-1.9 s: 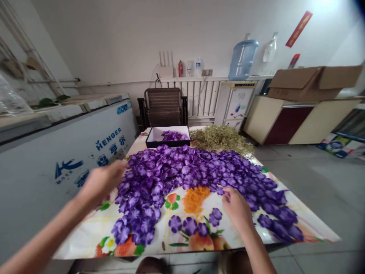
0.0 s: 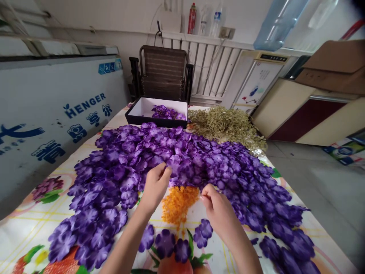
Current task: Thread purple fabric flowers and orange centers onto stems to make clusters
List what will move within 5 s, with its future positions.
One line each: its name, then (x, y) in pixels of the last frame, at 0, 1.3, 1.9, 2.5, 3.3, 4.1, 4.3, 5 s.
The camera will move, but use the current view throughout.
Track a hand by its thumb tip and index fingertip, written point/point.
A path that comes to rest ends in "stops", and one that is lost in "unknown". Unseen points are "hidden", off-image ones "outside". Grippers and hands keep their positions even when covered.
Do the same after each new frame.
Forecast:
purple fabric flower: hidden (220, 212) (212, 211) (201, 191) (220, 239) hidden hidden outside
orange flower center: hidden (217, 178) (214, 183) (210, 191) (239, 268) hidden hidden hidden
left hand: (170, 167)/(163, 178) (177, 180)/(183, 187) (218, 217)/(218, 213) (201, 193)/(195, 213) (222, 249)/outside unknown
right hand: (205, 197)/(201, 198) (225, 176)/(221, 177) (243, 198)/(242, 201) (215, 185)/(211, 185) (236, 267)/(236, 266) unknown

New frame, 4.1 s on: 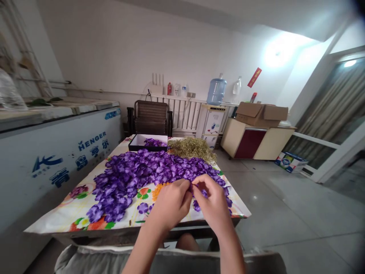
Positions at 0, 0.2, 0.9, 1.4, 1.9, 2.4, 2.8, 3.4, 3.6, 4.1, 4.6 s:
purple fabric flower: (143, 208) (143, 208) (143, 208) (143, 208) (143, 208) (143, 208) (143, 208) (146, 208) (147, 208) (154, 200) (168, 203)
small purple fabric flower: (176, 204) (176, 204) (176, 204) (176, 204) (176, 204) (176, 204) (176, 204) (177, 196) (177, 195) (174, 199) (169, 205)
purple fabric flower: (191, 187) (184, 195) (169, 194) (168, 200) (176, 199) (190, 204) hidden hidden hidden hidden (185, 199)
left hand: (187, 193)/(188, 202) (178, 201)/(180, 209) (167, 196)/(163, 187) (165, 202)/(164, 185) (166, 200)/(169, 188) (158, 200)/(159, 203) (164, 210)/(167, 208) (154, 204)/(156, 203) (145, 206)/(143, 206) (157, 200)/(153, 202) (167, 207)/(169, 200)
right hand: (192, 187)/(191, 185) (182, 197)/(179, 192) (175, 202)/(172, 202) (174, 200)/(170, 200) (177, 197)/(176, 195) (191, 201)/(190, 200) (184, 203)/(178, 199) (180, 195)/(180, 196) (178, 194)/(179, 195) (174, 199)/(175, 200) (171, 204)/(169, 203)

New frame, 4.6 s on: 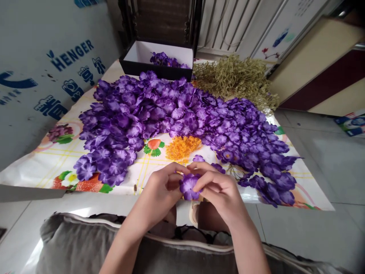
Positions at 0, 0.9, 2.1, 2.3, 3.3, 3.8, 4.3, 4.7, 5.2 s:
purple fabric flower: (190, 186) (182, 171) (181, 167) (179, 167) (133, 143) (136, 149) (153, 156) (156, 157) (159, 153)
small purple fabric flower: (191, 186) (187, 175) (186, 173) (186, 173) (147, 148) (152, 152) (163, 157) (165, 160) (170, 160)
left hand: (188, 187)/(191, 177) (187, 177)/(184, 168) (187, 175)/(186, 178) (185, 176)/(185, 178) (148, 151)/(143, 150) (153, 155)/(149, 154) (163, 159)/(161, 157) (164, 162)/(162, 162) (168, 162)/(168, 161)
right hand: (196, 188)/(196, 194) (193, 173)/(196, 175) (192, 173)/(203, 180) (191, 173)/(204, 178) (189, 163)/(183, 164) (194, 159)/(191, 160) (197, 155)/(197, 159) (194, 157)/(194, 156) (193, 154)/(194, 155)

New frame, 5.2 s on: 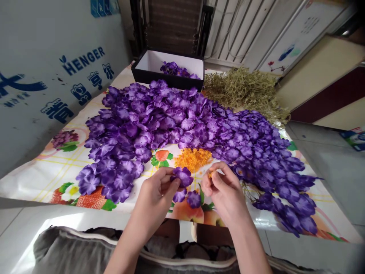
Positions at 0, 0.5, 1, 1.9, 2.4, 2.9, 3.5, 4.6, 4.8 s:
purple fabric flower: (182, 177) (188, 180) (192, 185) (197, 184) (201, 194) (199, 187) hidden hidden hidden
small purple fabric flower: (194, 199) (194, 199) (194, 199) (194, 199) (194, 199) (194, 199) (194, 199) (191, 190) (191, 188)
small purple fabric flower: (183, 176) (188, 180) (193, 184) (197, 183) (201, 194) (199, 187) hidden hidden hidden
orange flower center: (210, 174) (215, 179) (214, 184) hidden hidden hidden hidden hidden hidden
left hand: (182, 179)/(182, 178) (188, 183)/(188, 182) (192, 186)/(193, 186) (198, 188)/(200, 188) (196, 199)/(205, 195) (192, 194)/(201, 183) (191, 188)/(192, 188) (184, 196)/(193, 193) (189, 188)/(193, 188)
right hand: (213, 173)/(213, 173) (217, 180)/(212, 177) (215, 187)/(212, 185) (204, 189)/(200, 195) (207, 195)/(206, 199) (208, 188)/(205, 195) (222, 164)/(213, 159) (216, 166)/(213, 164) (215, 166)/(213, 163)

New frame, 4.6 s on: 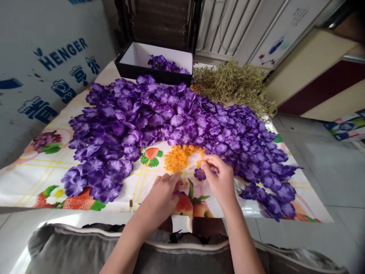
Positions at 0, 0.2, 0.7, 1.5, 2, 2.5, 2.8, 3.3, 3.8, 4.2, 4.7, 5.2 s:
purple fabric flower: hidden hidden hidden hidden hidden (162, 186) (175, 177) (179, 190) (204, 170) hidden hidden hidden
small purple fabric flower: (180, 187) (179, 185) (180, 175) (188, 177) (194, 179) (210, 165) (193, 187) (181, 190) (206, 170) hidden hidden hidden
orange flower center: (200, 163) (201, 161) (197, 170) (191, 182) hidden hidden hidden hidden hidden hidden hidden hidden
left hand: (173, 193)/(182, 189) (177, 185)/(181, 185) (174, 177)/(181, 181) (187, 182)/(186, 167) (180, 178)/(183, 162) (159, 182)/(158, 185) (170, 180)/(169, 181) (176, 190)/(182, 189) (175, 186)/(179, 178) (175, 178)/(179, 177) (177, 179)/(181, 180) (181, 183)/(184, 186)
right hand: (203, 163)/(201, 160) (202, 163)/(200, 160) (197, 174)/(200, 176) (193, 181)/(193, 184) (197, 176)/(199, 169) (205, 165)/(204, 163) (192, 186)/(189, 184) (185, 190)/(183, 194) (209, 172)/(208, 168) (213, 169)/(205, 167) (212, 167)/(206, 167) (204, 185)/(202, 183)

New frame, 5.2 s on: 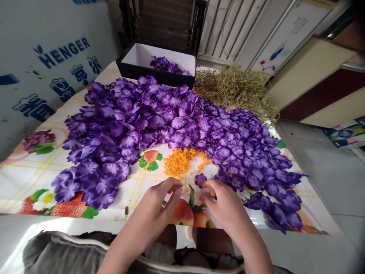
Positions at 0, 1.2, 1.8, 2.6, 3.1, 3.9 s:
small purple fabric flower: (201, 180) (182, 190) (189, 191) (190, 192) (190, 191) (193, 177)
orange flower center: hidden (198, 188) (187, 197) hidden hidden hidden
left hand: (183, 190)/(185, 193) (176, 190)/(181, 190) (184, 194)/(189, 191) (185, 194)/(195, 191) (171, 178)/(176, 180) (173, 136)/(170, 143)
right hand: (206, 191)/(204, 189) (196, 191)/(203, 195) (189, 199)/(194, 208) (190, 194)/(192, 203) (189, 190)/(190, 191) (194, 179)/(190, 175)

